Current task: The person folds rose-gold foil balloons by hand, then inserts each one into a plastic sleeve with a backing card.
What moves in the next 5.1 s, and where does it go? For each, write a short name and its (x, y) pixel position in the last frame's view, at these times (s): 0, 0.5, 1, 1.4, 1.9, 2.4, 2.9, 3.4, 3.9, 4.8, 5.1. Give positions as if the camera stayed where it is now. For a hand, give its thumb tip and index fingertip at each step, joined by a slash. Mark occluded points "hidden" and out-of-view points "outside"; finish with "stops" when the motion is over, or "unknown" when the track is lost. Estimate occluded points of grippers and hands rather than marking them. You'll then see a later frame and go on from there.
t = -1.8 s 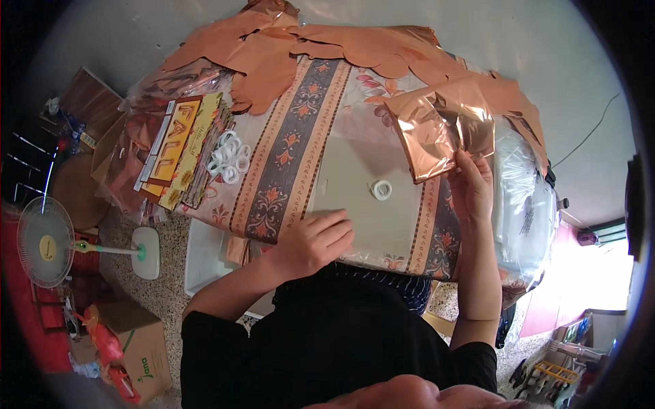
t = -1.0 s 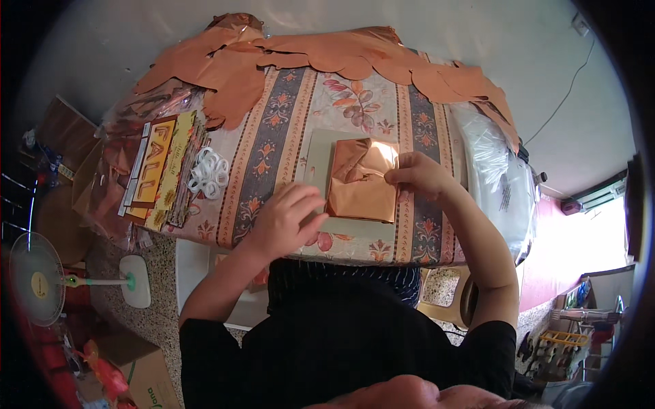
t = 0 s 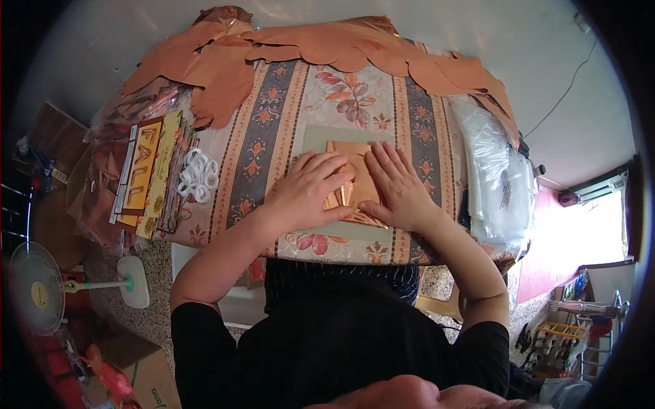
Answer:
folded rose-gold foil balloon: (355, 183) (352, 183) (387, 181) (386, 180) (387, 174) (387, 171) (392, 178) stops
grey backing card: (347, 183) (347, 182) (385, 182) (396, 179) (389, 172) (385, 172) (384, 179) stops
clear plastic sleeve with warning text: hidden hidden hidden hidden (497, 193) (505, 188) (306, 122) (269, 169) (283, 166) (277, 167) (277, 167)
left hand: (345, 211)/(351, 170) (318, 227)/(320, 160) (353, 224)/(354, 159) (401, 199)/(403, 175) (483, 224)/(481, 222) (495, 207)/(490, 202) (267, 127)/(263, 120) (290, 162)/(293, 138) (314, 159)/(309, 127) (331, 222)/(353, 220) (331, 219)/(350, 222)
right hand: (361, 204)/(371, 150) (358, 221)/(373, 153) (390, 209)/(399, 149) (389, 196)/(400, 150) (394, 187)/(401, 149) (397, 188)/(402, 150) (392, 194)/(404, 147) stops

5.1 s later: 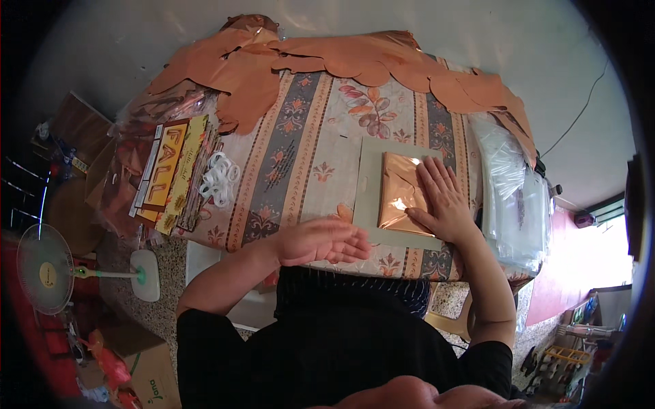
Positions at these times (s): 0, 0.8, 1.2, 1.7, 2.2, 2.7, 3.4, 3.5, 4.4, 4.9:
folded rose-gold foil balloon: (408, 193) (408, 192) (408, 191) (394, 189) (394, 188) (393, 188) (393, 190) (392, 190) hidden hidden
grey backing card: (398, 192) (399, 190) (399, 189) (385, 188) (384, 188) (383, 187) (384, 189) (383, 189) hidden hidden
clear plastic sleeve with warning text: (300, 173) (301, 170) (303, 171) (297, 171) (299, 169) (312, 174) (316, 178) stops
left hand: (348, 229)/(366, 233) (353, 177)/(355, 155) (368, 168)/(363, 156) (338, 165)/(330, 151) (333, 162)/(334, 152) (338, 161)/(342, 150) (348, 169)/(350, 155) (349, 170)/(351, 152) (339, 190)/(342, 175) (332, 193)/(336, 171)

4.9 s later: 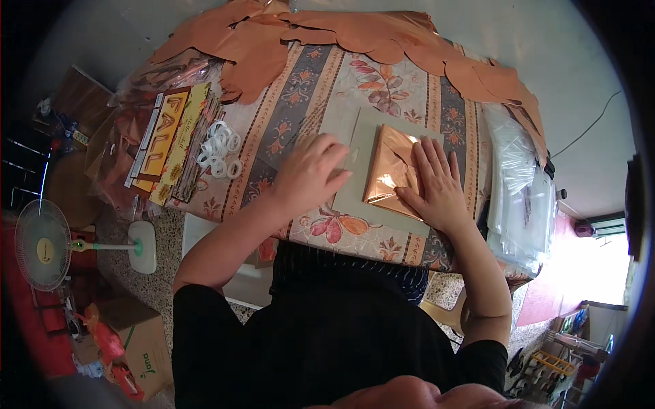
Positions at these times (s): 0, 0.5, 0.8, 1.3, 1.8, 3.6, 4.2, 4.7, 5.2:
clear plastic sleeve with warning text: (316, 155) (301, 163) (299, 160) (303, 158) (305, 156) (342, 167) (342, 167) (354, 168) (359, 169)
left hand: (334, 171)/(340, 147) (334, 196)/(333, 158) (321, 187)/(320, 150) (333, 169)/(333, 148) (328, 157)/(334, 144) (364, 198)/(367, 183) (358, 169)/(348, 169) (371, 176)/(361, 177) (366, 191)/(375, 141)

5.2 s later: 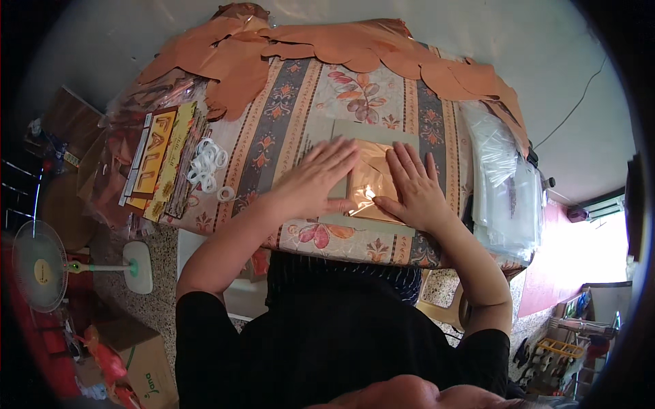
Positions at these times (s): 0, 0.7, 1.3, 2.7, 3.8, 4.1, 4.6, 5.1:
folded rose-gold foil balloon: (377, 182) (381, 185) (380, 184) (341, 180) (349, 177) (361, 164) stops
grey backing card: (372, 179) (373, 181) (371, 180) (338, 176) (344, 171) (362, 159) stops
clear plastic sleeve with warning text: (343, 177) (358, 179) (359, 178) (338, 177) (346, 175) (362, 164) stops

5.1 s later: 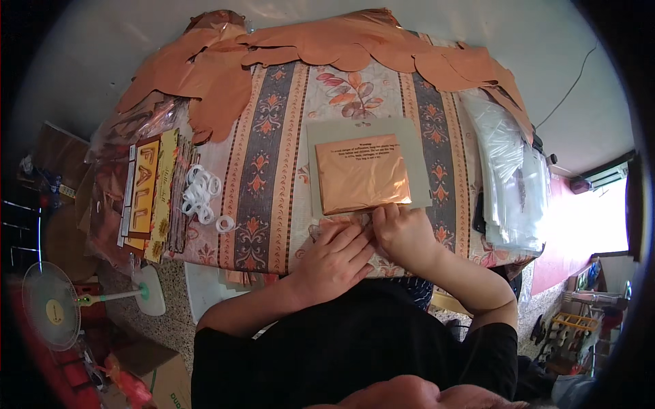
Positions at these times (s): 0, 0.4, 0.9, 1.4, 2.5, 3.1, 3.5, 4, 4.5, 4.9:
left hand: (368, 267)/(371, 243) (366, 264)/(373, 243) (359, 201)/(369, 182) (378, 203)/(378, 189) (376, 190)/(377, 180) (377, 190)/(377, 181) (377, 193)/(376, 184) (376, 199)/(379, 186) (372, 198)/(379, 185) (343, 188)/(355, 174)
right hand: (382, 225)/(386, 216) (382, 226)/(386, 212) (401, 229)/(397, 215) (502, 158)/(502, 156) (424, 213)/(421, 198) (421, 203)/(428, 204) (408, 208)/(407, 192) (405, 210)/(405, 196) (420, 208)/(421, 200) (419, 215)/(418, 206)

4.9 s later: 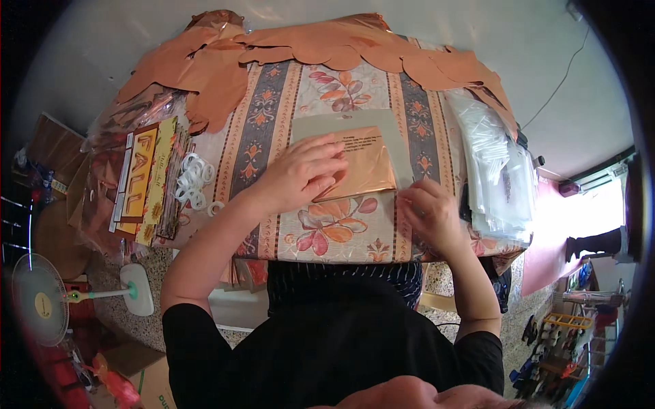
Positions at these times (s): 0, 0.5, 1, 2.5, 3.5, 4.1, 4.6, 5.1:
folded rose-gold foil balloon: (347, 164) (349, 166) (348, 166) (344, 203) (344, 207) (343, 207) (344, 207) (339, 214)
grey backing card: (349, 156) (349, 158) (350, 158) (349, 194) (347, 198) (347, 198) (347, 197) (344, 205)
clear plastic sleeve with warning text: (350, 161) (349, 162) (350, 162) (349, 198) (347, 201) (347, 199) (347, 197) (344, 205)
left hand: (331, 179)/(342, 165) (333, 189)/(345, 168) (332, 191)/(346, 170) (314, 257)/(319, 248) (314, 244)/(313, 241) (306, 236)/(304, 225) (294, 202)/(290, 194) (334, 154)/(328, 146)
right hand: (405, 204)/(404, 196) (343, 222)/(341, 212) (368, 238)/(364, 228) (406, 268)/(406, 242) (404, 236)/(408, 233) (404, 232)/(408, 215) (411, 227)/(409, 216) (412, 226)/(409, 212)

